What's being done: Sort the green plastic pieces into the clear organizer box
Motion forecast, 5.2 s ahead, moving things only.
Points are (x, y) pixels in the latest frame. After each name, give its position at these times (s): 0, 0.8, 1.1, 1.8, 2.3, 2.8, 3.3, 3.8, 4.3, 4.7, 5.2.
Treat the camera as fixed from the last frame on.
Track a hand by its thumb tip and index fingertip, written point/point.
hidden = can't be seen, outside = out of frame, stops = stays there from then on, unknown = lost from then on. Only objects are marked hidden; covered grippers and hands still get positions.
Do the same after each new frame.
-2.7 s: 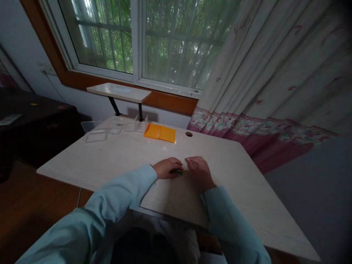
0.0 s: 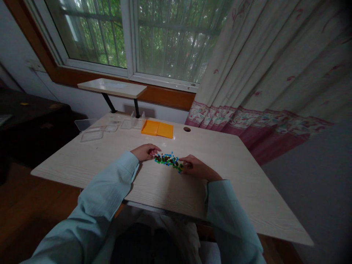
left hand: (154, 158)/(161, 152) (167, 168)/(172, 154) (168, 165)/(172, 157) (163, 160)/(166, 156) (163, 156)/(165, 152) (167, 164)/(170, 158) (166, 155)/(167, 149) (169, 161)/(171, 155) (168, 157)/(172, 154) (161, 161)/(165, 152) (161, 161)/(165, 153)
right hand: (183, 171)/(179, 161) (186, 170)/(183, 167) (180, 165)/(178, 165) (173, 161)/(172, 156) (177, 163)/(175, 158) (175, 163)/(173, 159) (180, 156)/(178, 153) (176, 158)/(173, 155) (176, 156)/(171, 153) (180, 163)/(179, 157) (181, 164)/(179, 159)

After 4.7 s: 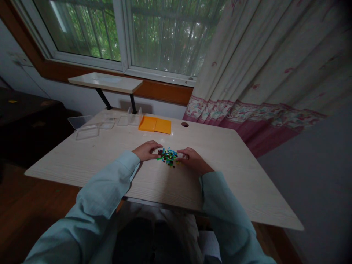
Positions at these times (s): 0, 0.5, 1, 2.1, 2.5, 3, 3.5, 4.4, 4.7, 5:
orange hinged plastic case: (155, 125) (155, 125) (155, 125) (155, 125) (155, 125) (154, 124) (168, 129) (206, 139) stops
left hand: (160, 157)/(164, 148) (159, 157)/(164, 149) (159, 156)/(164, 149) (172, 166)/(173, 146) (172, 168)/(174, 148) (171, 165)/(173, 149) (171, 163)/(172, 148) (155, 139)/(158, 133) (140, 128)/(138, 119) (142, 129)/(140, 120)
right hand: (179, 159)/(178, 152) (180, 160)/(178, 154) (178, 160)/(175, 158) (178, 161)/(176, 159) (178, 154)/(173, 151) (167, 134)/(165, 131) (183, 137)/(184, 138) (196, 143)/(198, 139) (190, 143)/(192, 140) (190, 143)/(191, 140)

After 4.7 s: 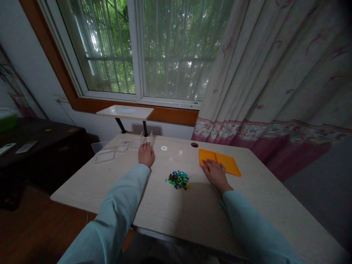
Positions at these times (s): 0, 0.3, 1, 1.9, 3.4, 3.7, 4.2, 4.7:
orange hinged plastic case: (219, 161) (219, 161) (219, 161) (219, 161) (215, 158) (208, 156) stops
clear hinged plastic box: (147, 140) (147, 140) (174, 151) (177, 153) (177, 155) (175, 154) (173, 153) (177, 154)
left hand: (152, 151)/(150, 142) (154, 151)/(152, 143) (167, 153)/(168, 152) (166, 157)/(172, 151) (169, 162)/(174, 156) (167, 159)/(171, 159) (164, 157)/(170, 154) (172, 162)/(175, 159)
right hand: (202, 165)/(204, 162) (202, 165)/(203, 161) (203, 165)/(203, 162) (202, 166)/(202, 162) (208, 169)/(203, 164) (217, 171)/(211, 167) (211, 171)/(208, 167) (211, 170)/(208, 167)

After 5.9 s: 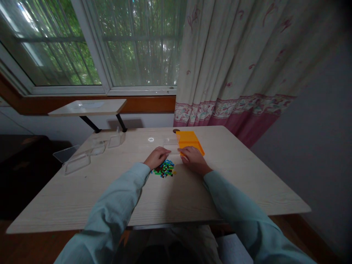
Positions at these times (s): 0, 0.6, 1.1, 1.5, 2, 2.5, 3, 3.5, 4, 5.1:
clear hinged plastic box: (115, 140) (116, 140) (118, 140) (143, 145) (157, 144) stops
left hand: (168, 154)/(172, 152) (122, 145)/(119, 137) (123, 148)/(123, 145) (148, 151)/(150, 147) (161, 154)/(165, 148) (161, 155)/(166, 152) (164, 154)/(165, 152) (164, 153)/(165, 152) (164, 153)/(166, 152) (115, 151)/(110, 142)

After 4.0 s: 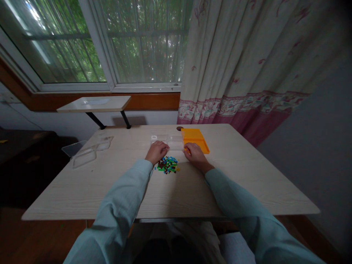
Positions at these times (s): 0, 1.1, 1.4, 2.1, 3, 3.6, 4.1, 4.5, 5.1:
orange hinged plastic case: (195, 140) (195, 140) (195, 140) (195, 140) (195, 140) (195, 140) (203, 139) stops
clear hinged plastic box: (175, 142) (175, 142) (175, 142) (175, 142) (175, 142) (175, 142) (185, 142) stops
clear hinged plastic box: (159, 141) (159, 143) (159, 143) (159, 143) (159, 143) (159, 143) (170, 142) stops
large clear hinged plastic box: (81, 154) (81, 154) (81, 154) hidden (137, 140) (143, 142) (153, 141) stops
small clear hinged plastic box: (105, 144) (105, 144) (105, 143) (109, 145) (109, 145) (109, 145) (109, 145) (109, 145) (116, 142)
left hand: (168, 150)/(169, 149) (119, 147)/(115, 138) (115, 152)/(110, 145) unknown
right hand: (185, 151)/(184, 149) (186, 152)/(184, 149) (186, 152)/(184, 149) (186, 153)/(183, 148) (186, 153)/(183, 148) (187, 152)/(184, 148) (196, 150)/(194, 148) stops

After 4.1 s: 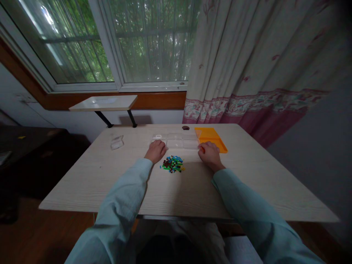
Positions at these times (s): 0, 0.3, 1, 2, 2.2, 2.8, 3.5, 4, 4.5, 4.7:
small clear hinged plastic box: (117, 143) (117, 143) (123, 140) (145, 140) (145, 140) (149, 140) stops
left hand: (167, 149)/(165, 149) (136, 140)/(134, 135) (125, 145)/(123, 143) (150, 151)/(150, 144) (150, 151)/(150, 144) (154, 153)/(156, 147) (155, 153)/(158, 145) (173, 172)/(175, 160) (178, 173)/(176, 159) (179, 173)/(177, 159)
right hand: (201, 150)/(199, 148) (202, 150)/(199, 147) (202, 150)/(199, 146) (202, 150)/(199, 146) (202, 150)/(199, 146) (206, 150)/(204, 148) (204, 150)/(202, 144) (180, 164)/(176, 160) stops

